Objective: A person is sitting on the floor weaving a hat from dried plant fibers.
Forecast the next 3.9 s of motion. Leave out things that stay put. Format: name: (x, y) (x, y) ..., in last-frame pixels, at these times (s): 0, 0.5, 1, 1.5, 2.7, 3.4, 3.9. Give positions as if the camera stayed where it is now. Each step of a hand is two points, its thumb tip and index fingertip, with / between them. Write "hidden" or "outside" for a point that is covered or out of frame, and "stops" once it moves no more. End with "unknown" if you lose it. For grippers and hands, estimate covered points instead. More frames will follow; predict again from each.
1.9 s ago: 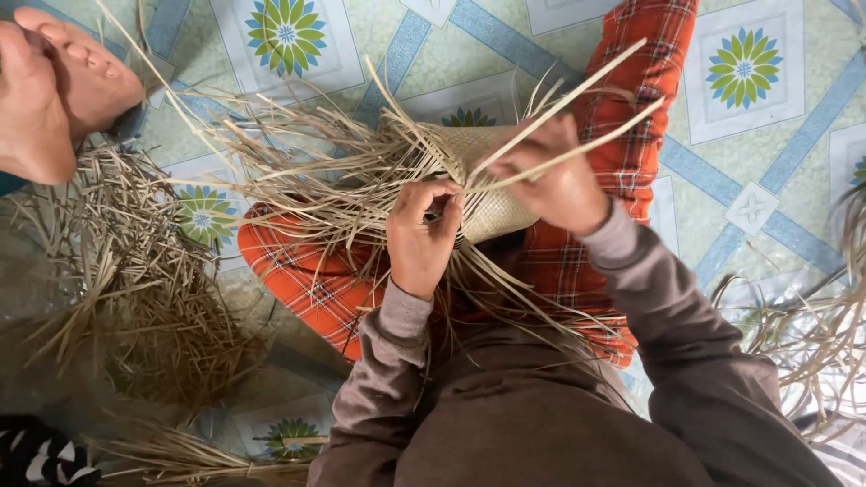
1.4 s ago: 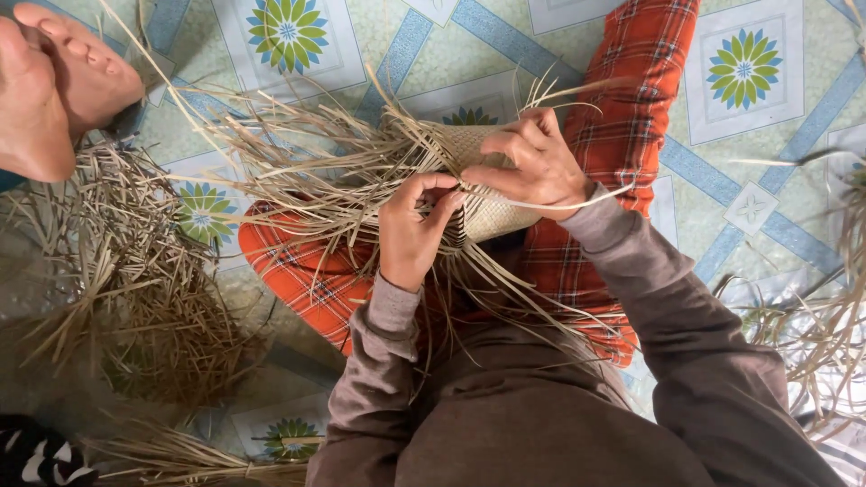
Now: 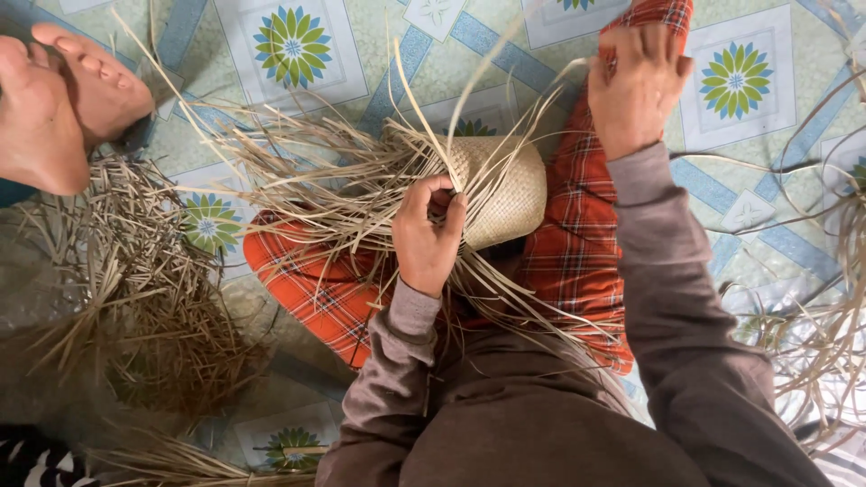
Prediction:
right hand: (600, 59)/(606, 48) (475, 176)/(467, 186) (467, 176)/(474, 176) (496, 137)/(505, 141) (542, 161)/(537, 147) (469, 172)/(465, 171) (472, 177)/(482, 180)

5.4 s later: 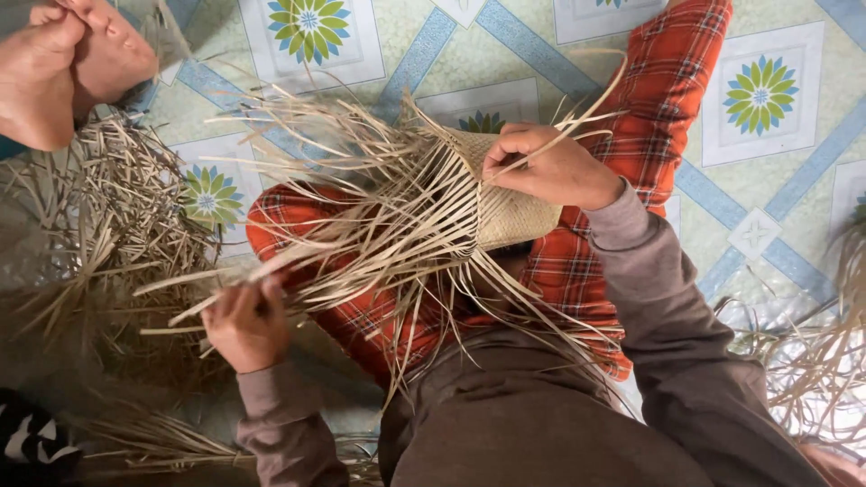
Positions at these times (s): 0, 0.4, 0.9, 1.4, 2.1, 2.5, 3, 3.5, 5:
left hand: (274, 280)/(268, 292) (378, 227)/(381, 216) (487, 189)/(476, 180) (475, 180)/(461, 173) (471, 184)/(452, 163) (472, 184)/(472, 172) (471, 185)/(460, 171) (473, 181)/(462, 119) (476, 175)/(463, 158)
right hand: (489, 180)/(495, 176) (489, 182)/(492, 175) (488, 177)/(494, 177) (489, 173)/(500, 171) (489, 166)/(492, 167) (495, 164)/(492, 170) (491, 172)/(484, 169) (489, 171)/(484, 150) (479, 166)/(486, 160)

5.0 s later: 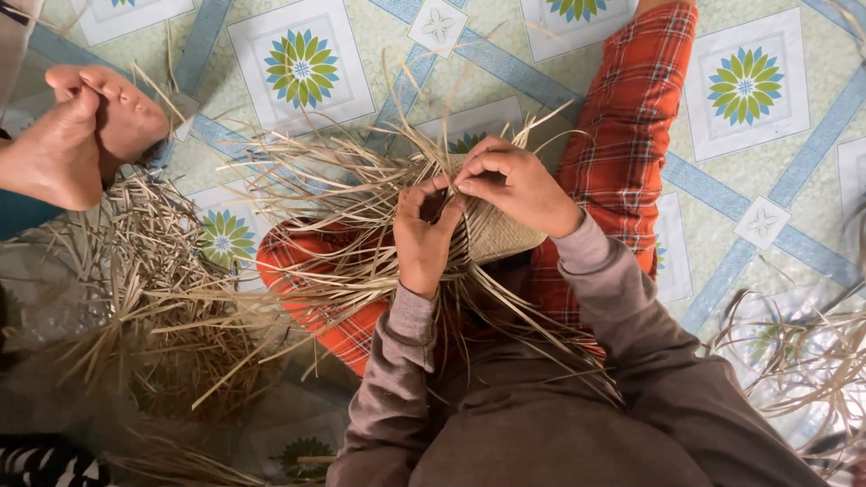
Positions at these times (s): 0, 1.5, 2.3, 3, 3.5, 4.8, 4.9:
left hand: (459, 196)/(445, 181) (456, 196)/(454, 187) (450, 196)/(453, 198) (459, 206)/(454, 202) (460, 205)/(453, 207) (450, 194)/(444, 188) (450, 195)/(442, 189)
right hand: (459, 188)/(466, 181) (469, 198)/(471, 190) (461, 189)/(454, 196) (457, 191)/(466, 189) (457, 182)/(459, 188) (460, 192)/(472, 193) (460, 192)/(472, 193)

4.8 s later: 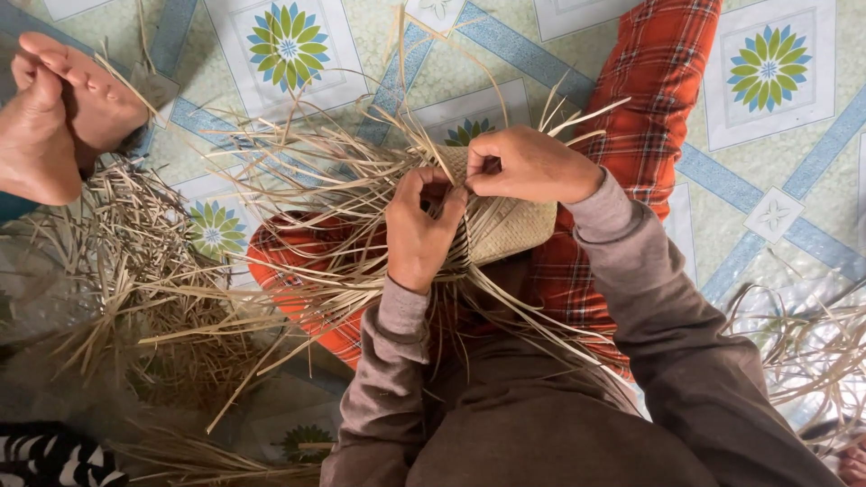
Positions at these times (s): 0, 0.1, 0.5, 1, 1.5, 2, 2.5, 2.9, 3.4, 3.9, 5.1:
left hand: (454, 186)/(447, 179) (455, 186)/(445, 179) (462, 196)/(450, 186) (458, 193)/(448, 184) (429, 178)/(430, 167) (434, 185)/(431, 175) (434, 213)/(438, 194) (470, 246)/(465, 241) (468, 219)/(454, 219) (432, 215)/(412, 210) (483, 291)/(471, 275)
right hand: (464, 182)/(477, 183) (464, 181)/(477, 182) (642, 48)/(650, 48) unknown

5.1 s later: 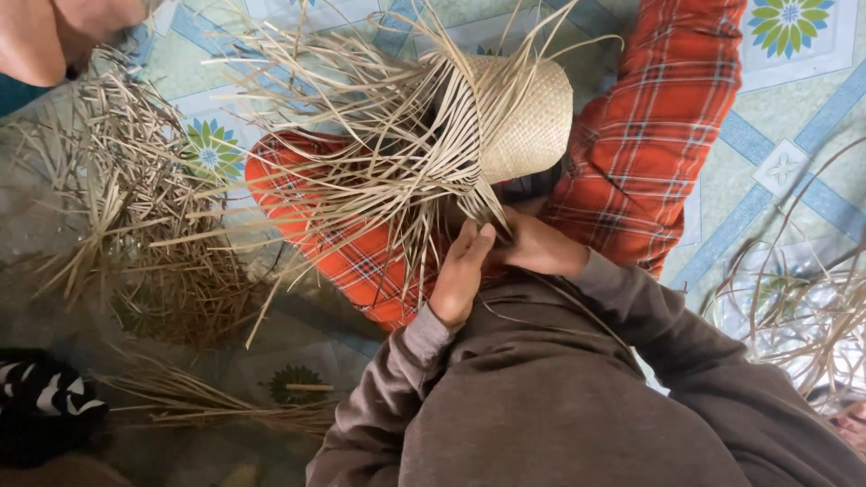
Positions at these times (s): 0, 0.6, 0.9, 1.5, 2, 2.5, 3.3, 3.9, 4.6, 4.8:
left hand: (493, 219)/(479, 213) (455, 214)/(450, 212) (453, 209)/(441, 206) (432, 117)/(438, 109) (420, 86)/(419, 83) (426, 131)/(420, 125) (393, 87)/(395, 101) (319, 56)/(307, 39) (339, 200)/(356, 179) (452, 171)/(460, 144)
right hand: (471, 260)/(477, 223) (540, 174)/(506, 135) (598, 88)/(591, 88) (572, 94)/(543, 95) (562, 76)/(539, 88) (580, 80)/(572, 93) (568, 82)/(547, 79) (574, 91)/(544, 84) (586, 98)/(557, 90) (602, 106)/(623, 82)

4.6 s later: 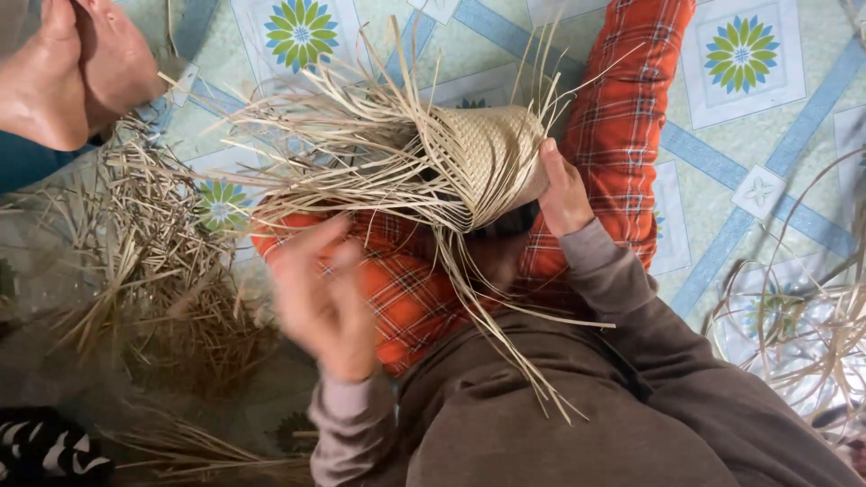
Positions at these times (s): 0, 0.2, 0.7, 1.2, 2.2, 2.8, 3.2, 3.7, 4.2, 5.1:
left hand: (324, 253)/(338, 233) (431, 217)/(437, 193) (468, 208)/(452, 201) (466, 209)/(466, 206) (473, 209)/(467, 202) (471, 200)/(458, 194) (472, 204)/(463, 194) (471, 199)/(472, 197) (476, 200)/(464, 196) (471, 196)/(454, 181)
right hand: (551, 144)/(527, 138) (564, 152)/(581, 130) (478, 179)/(479, 183) (479, 193)/(473, 201) (480, 188)/(484, 188) (525, 141)/(531, 145) (711, 19)/(713, 22) (486, 189)/(479, 197) (480, 179)/(471, 181) (576, 77)/(579, 89)

